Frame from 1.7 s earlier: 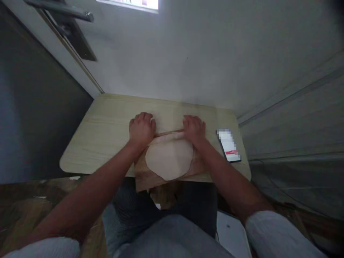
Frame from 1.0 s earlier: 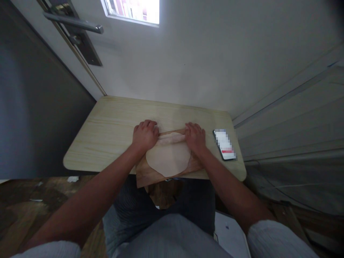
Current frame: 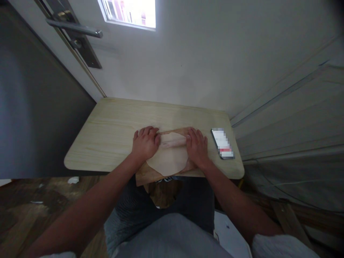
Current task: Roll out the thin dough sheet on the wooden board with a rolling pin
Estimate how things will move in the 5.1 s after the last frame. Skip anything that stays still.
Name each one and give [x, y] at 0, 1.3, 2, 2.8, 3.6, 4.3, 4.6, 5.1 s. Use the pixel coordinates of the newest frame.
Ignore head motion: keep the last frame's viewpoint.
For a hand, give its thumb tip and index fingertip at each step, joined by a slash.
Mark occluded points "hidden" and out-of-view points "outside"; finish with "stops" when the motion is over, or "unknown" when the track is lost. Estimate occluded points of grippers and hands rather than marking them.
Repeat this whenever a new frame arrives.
wooden rolling pin: [173, 143] [174, 157] [174, 156] [172, 154] [169, 143] [169, 142] [170, 142] [170, 146]
left hand: [159, 136]/[159, 131] [160, 160]/[162, 148] [161, 162]/[163, 152] [162, 158]/[161, 146] [158, 137]/[158, 129] [160, 133]/[157, 126] [162, 139]/[162, 131] [164, 147]/[161, 135]
right hand: [188, 137]/[188, 130] [193, 165]/[194, 151] [189, 164]/[193, 149] [183, 157]/[190, 143] [178, 139]/[183, 131] [177, 133]/[182, 126] [178, 136]/[182, 128] [180, 142]/[184, 133]

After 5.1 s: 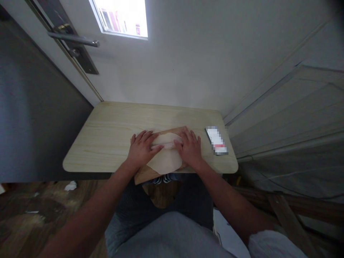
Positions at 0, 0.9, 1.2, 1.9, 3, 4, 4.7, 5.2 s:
wooden rolling pin: [167, 145] [169, 157] [168, 153] [166, 144] [167, 155] [166, 147] [166, 143] [166, 142]
left hand: [161, 147]/[158, 135] [162, 170]/[160, 153] [162, 160]/[159, 144] [158, 138]/[156, 130] [159, 160]/[156, 144] [159, 138]/[157, 132] [160, 133]/[159, 130] [160, 129]/[159, 130]
right hand: [176, 141]/[180, 133] [181, 168]/[187, 152] [178, 159]/[186, 144] [174, 141]/[180, 132] [181, 159]/[183, 150] [175, 138]/[179, 131] [173, 132]/[176, 126] [171, 128]/[176, 124]

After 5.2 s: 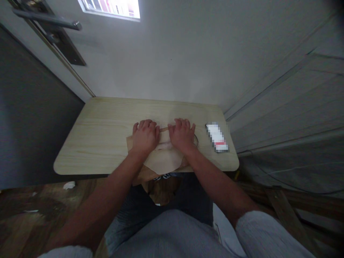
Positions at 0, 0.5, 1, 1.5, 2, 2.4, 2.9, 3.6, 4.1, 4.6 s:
wooden rolling pin: [164, 140] [165, 146] [165, 144] [164, 136] [164, 135] [165, 141] [163, 134] stops
left hand: [159, 127]/[157, 128] [158, 139]/[156, 132] [157, 136]/[156, 128] [156, 128]/[155, 126] [156, 127]/[154, 125] [156, 130]/[154, 128] [156, 124]/[154, 125] [153, 115]/[151, 118] [153, 113]/[150, 116] [152, 112]/[150, 115]
right hand: [170, 125]/[175, 120] [173, 128]/[177, 123] [172, 130]/[177, 123] [170, 123]/[176, 118] [171, 121]/[176, 118] [171, 125]/[176, 121] [170, 118]/[175, 119] [169, 111]/[173, 112] [168, 109]/[171, 111] [168, 108]/[171, 110]

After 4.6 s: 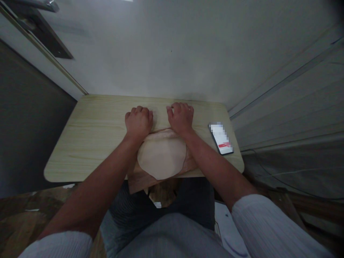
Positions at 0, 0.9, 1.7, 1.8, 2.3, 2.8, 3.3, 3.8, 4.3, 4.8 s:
left hand: [151, 112]/[148, 114] [152, 114]/[149, 117] [153, 123]/[149, 127] [153, 124]/[149, 127] [152, 123]/[148, 126] [151, 118]/[147, 121] [151, 113]/[148, 116] stops
right hand: [168, 107]/[172, 109] [168, 110]/[172, 111] [169, 118]/[173, 118] [170, 120]/[174, 119] [169, 122]/[175, 120] [167, 118]/[174, 119] [168, 114]/[174, 114] stops

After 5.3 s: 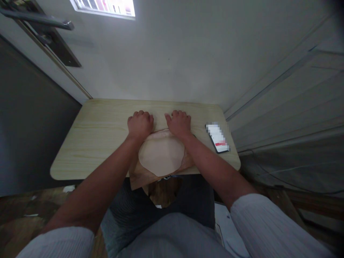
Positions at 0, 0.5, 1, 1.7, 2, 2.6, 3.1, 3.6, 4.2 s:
wooden rolling pin: [160, 134] [161, 133] [162, 133] [164, 137] [162, 133] [161, 133] [163, 141] [165, 149] [164, 143]
left hand: [151, 115]/[148, 119] [153, 120]/[150, 123] [155, 128]/[152, 124] [158, 132]/[155, 125] [156, 125]/[153, 123] [155, 120]/[151, 121] [157, 132]/[154, 128] [161, 148]/[157, 137] [160, 135]/[156, 126]
right hand: [167, 114]/[173, 116] [167, 118]/[174, 119] [167, 126]/[174, 118] [170, 131]/[175, 121] [167, 125]/[174, 116] [167, 120]/[173, 114] [168, 131]/[174, 123] [171, 146]/[178, 134] [170, 135]/[175, 123]

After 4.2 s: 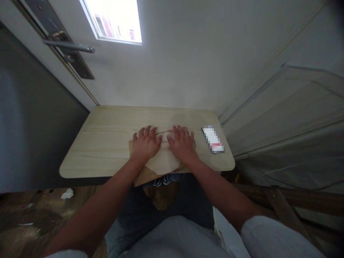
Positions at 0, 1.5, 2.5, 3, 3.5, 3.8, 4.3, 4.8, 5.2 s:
wooden rolling pin: [163, 144] [162, 135] [166, 153] [164, 143] [164, 148] [165, 154] [166, 162] [162, 161] [181, 159]
left hand: [160, 137]/[156, 129] [158, 127]/[154, 125] [162, 155]/[156, 141] [161, 133]/[157, 125] [162, 143]/[159, 135] [162, 153]/[160, 143] [160, 169]/[159, 154] [147, 164]/[146, 155] [171, 144]/[171, 138]
right hand: [169, 137]/[174, 126] [166, 126]/[171, 119] [172, 156]/[178, 143] [168, 134]/[173, 124] [169, 144]/[175, 134] [170, 156]/[177, 142] [172, 173]/[177, 158] [178, 169]/[180, 164] [189, 174]/[191, 172]

